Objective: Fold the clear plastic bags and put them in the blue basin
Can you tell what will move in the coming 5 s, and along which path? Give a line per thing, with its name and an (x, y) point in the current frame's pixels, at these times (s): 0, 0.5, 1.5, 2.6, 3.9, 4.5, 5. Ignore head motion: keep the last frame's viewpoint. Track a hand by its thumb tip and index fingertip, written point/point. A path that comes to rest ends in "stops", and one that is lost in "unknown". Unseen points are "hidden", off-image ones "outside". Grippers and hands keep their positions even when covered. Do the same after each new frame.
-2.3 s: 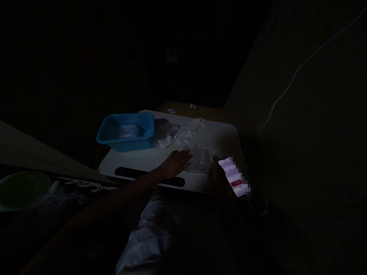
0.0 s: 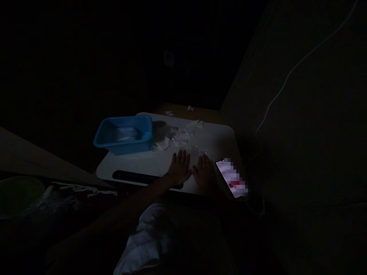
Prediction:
clear plastic bag: (194, 159) (190, 159) (185, 160) (188, 160) (193, 160) (193, 161) (194, 163)
right hand: (193, 167)/(199, 157) (187, 164)/(193, 153) (192, 162)/(197, 153) (193, 162)/(197, 152) (194, 159)/(197, 151) (195, 162)/(193, 152) (192, 155)/(189, 147)

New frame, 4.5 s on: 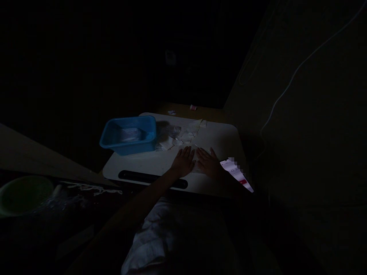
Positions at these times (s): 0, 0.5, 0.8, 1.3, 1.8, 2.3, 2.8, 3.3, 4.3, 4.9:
left hand: (194, 161)/(194, 151) (195, 162)/(194, 152) (195, 162)/(195, 151) (195, 162)/(194, 152) (195, 162)/(195, 151) (195, 162)/(194, 151) (194, 162)/(194, 151) (194, 163)/(195, 151) (188, 157)/(189, 147) (190, 175)/(200, 169)
right hand: (198, 161)/(196, 152) (196, 154)/(193, 146) (198, 154)/(195, 145) (196, 152)/(191, 145) (205, 159)/(202, 150) (208, 152)/(210, 141) (196, 163)/(198, 153) (195, 162)/(197, 152) (207, 158)/(209, 146) (209, 175)/(203, 171)

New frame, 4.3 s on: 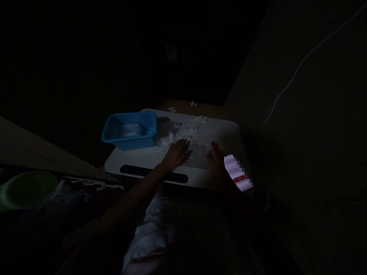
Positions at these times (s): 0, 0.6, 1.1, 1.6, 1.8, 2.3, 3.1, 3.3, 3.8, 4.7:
left hand: (188, 153)/(189, 143) (190, 171)/(200, 164) (185, 164)/(194, 157) (195, 160)/(199, 155) (194, 159)/(199, 154) (190, 147)/(189, 151) (186, 158)/(187, 155) (186, 159)/(187, 156) (183, 155)/(186, 156) (184, 152)/(188, 148)
right hand: (207, 154)/(209, 142) (209, 170)/(203, 166) (209, 168)/(202, 163) (209, 166)/(203, 161) (212, 166)/(207, 158) unknown

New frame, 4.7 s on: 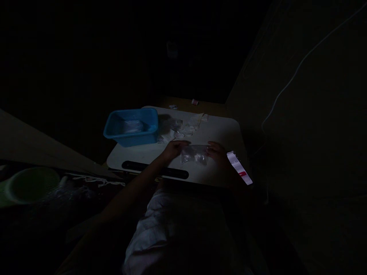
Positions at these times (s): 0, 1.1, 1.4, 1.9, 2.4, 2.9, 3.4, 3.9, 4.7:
left hand: (184, 149)/(189, 145) (185, 159)/(188, 150) stops

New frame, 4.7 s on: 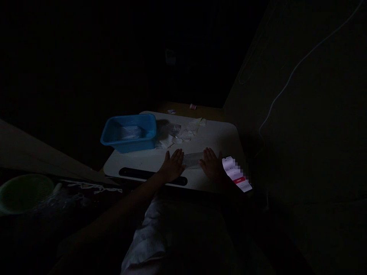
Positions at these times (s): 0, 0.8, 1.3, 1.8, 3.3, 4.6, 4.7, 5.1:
right hand: (199, 160)/(202, 151) (190, 165)/(190, 154) (187, 167)/(189, 155) (192, 164)/(194, 152) (197, 160)/(201, 151) (188, 167)/(188, 156) (193, 165)/(194, 154) (196, 164)/(198, 154)

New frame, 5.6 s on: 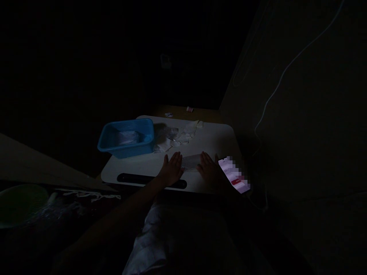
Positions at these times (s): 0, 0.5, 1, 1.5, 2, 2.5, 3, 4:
right hand: (196, 167)/(197, 156) (184, 171)/(184, 160) (186, 168)/(187, 157) (193, 165)/(195, 155) (197, 164)/(199, 155) stops

